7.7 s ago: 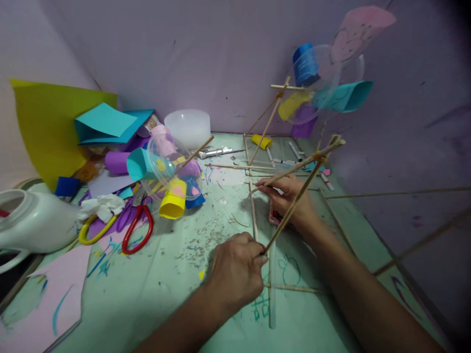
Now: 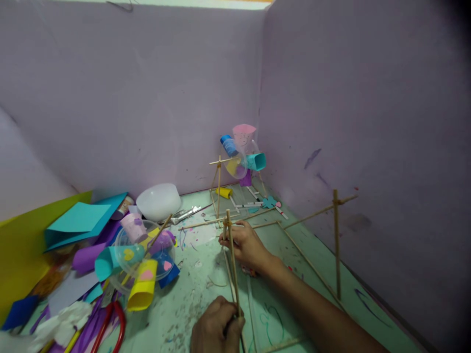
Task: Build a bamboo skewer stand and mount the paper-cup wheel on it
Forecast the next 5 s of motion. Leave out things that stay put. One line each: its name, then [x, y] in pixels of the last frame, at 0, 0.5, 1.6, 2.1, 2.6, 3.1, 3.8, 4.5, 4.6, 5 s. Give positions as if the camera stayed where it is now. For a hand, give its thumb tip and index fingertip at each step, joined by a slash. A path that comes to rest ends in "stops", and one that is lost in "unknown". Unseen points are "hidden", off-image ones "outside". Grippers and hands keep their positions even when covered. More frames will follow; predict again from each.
bamboo skewer A-frame support: [233, 260] [234, 260] [232, 259] [223, 257] [214, 264] [203, 262] [234, 251] [234, 244] [234, 240] [231, 252]
left hand: [237, 315]/[240, 327] [236, 316]/[241, 328] [238, 319]/[242, 332] [244, 317]/[243, 328] [242, 320]/[241, 328] [238, 314]/[237, 319] [238, 312]/[240, 322] [238, 317]/[240, 326] [239, 317]/[240, 326] [241, 313]/[244, 313]
right hand: [222, 243]/[221, 246] [222, 243]/[222, 247] [248, 243]/[239, 240] [373, 283]/[361, 274] [367, 321]/[358, 312] [351, 307]/[340, 303] [354, 294]/[345, 288] [269, 269]/[267, 261] [277, 279]/[270, 264] [230, 281]/[224, 264]

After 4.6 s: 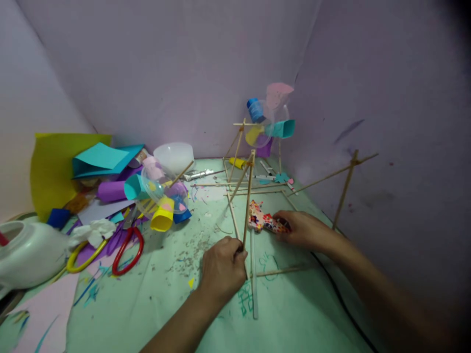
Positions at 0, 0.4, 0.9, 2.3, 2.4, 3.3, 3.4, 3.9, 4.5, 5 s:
bamboo skewer A-frame support: [246, 196] [244, 201] [243, 197] [234, 194] [232, 195] [240, 196] [241, 195] [241, 205] [254, 201] [258, 199]
left hand: [240, 253]/[241, 259] [243, 251]/[245, 252] [245, 243]/[247, 242] [245, 243]/[246, 249] [245, 243]/[246, 249] [246, 243]/[247, 251] [246, 244]/[247, 252] [247, 243]/[247, 251] [243, 246]/[247, 253] [243, 248]/[248, 252]
right hand: [279, 234]/[273, 224] [244, 219]/[237, 208] [245, 216]/[255, 228] [249, 265]/[249, 267] [249, 266]/[249, 268] [250, 267]/[249, 268] [250, 266]/[249, 266] [271, 224]/[269, 227] [276, 215]/[273, 214] [234, 200]/[231, 198]

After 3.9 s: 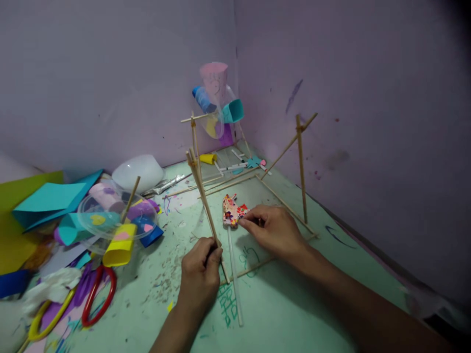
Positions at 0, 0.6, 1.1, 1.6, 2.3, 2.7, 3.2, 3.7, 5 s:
bamboo skewer A-frame support: [207, 208] [217, 201] [222, 196] [219, 197] [210, 206] [206, 210] [208, 212] [208, 205] [211, 211]
right hand: [240, 220]/[240, 223] [242, 209]/[243, 207] [203, 203]/[201, 202] [201, 202]/[200, 204] [251, 203]/[243, 201] [314, 171]/[305, 166] [314, 204]/[301, 200] [307, 212]/[298, 208] [311, 209]/[298, 208]

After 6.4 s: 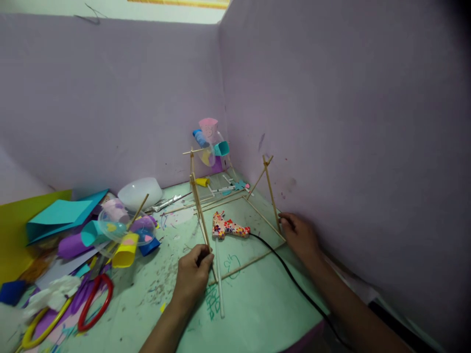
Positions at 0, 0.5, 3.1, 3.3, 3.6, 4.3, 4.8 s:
paper-cup wheel with skewer axle: [121, 232] [121, 232] hidden hidden [233, 162] stops
right hand: [283, 219]/[277, 216] [242, 224]/[236, 222] unknown

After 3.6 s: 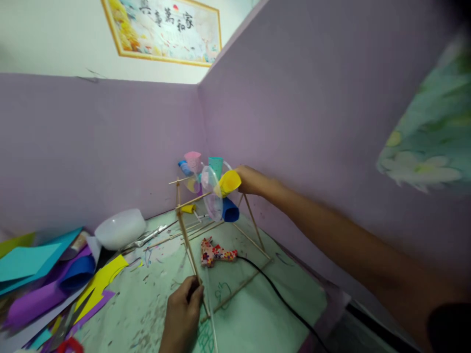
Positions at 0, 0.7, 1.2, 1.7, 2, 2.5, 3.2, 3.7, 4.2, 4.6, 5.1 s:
left hand: [203, 286]/[204, 292] [204, 286]/[206, 290] [207, 285]/[207, 287] [207, 284]/[205, 292] [207, 284]/[205, 293] [205, 286]/[205, 295] [199, 283]/[197, 280] [168, 217]/[164, 208] [179, 217]/[177, 203] [184, 218]/[182, 205] [184, 216]/[185, 205]
right hand: [238, 183]/[229, 188] [235, 188]/[230, 192] [265, 199]/[258, 195] [246, 188]/[239, 172] [246, 189]/[238, 174] [250, 196]/[248, 180] [251, 188]/[245, 182] [256, 193]/[254, 179] [249, 193]/[242, 182] [248, 194]/[243, 181] [245, 193]/[241, 186]

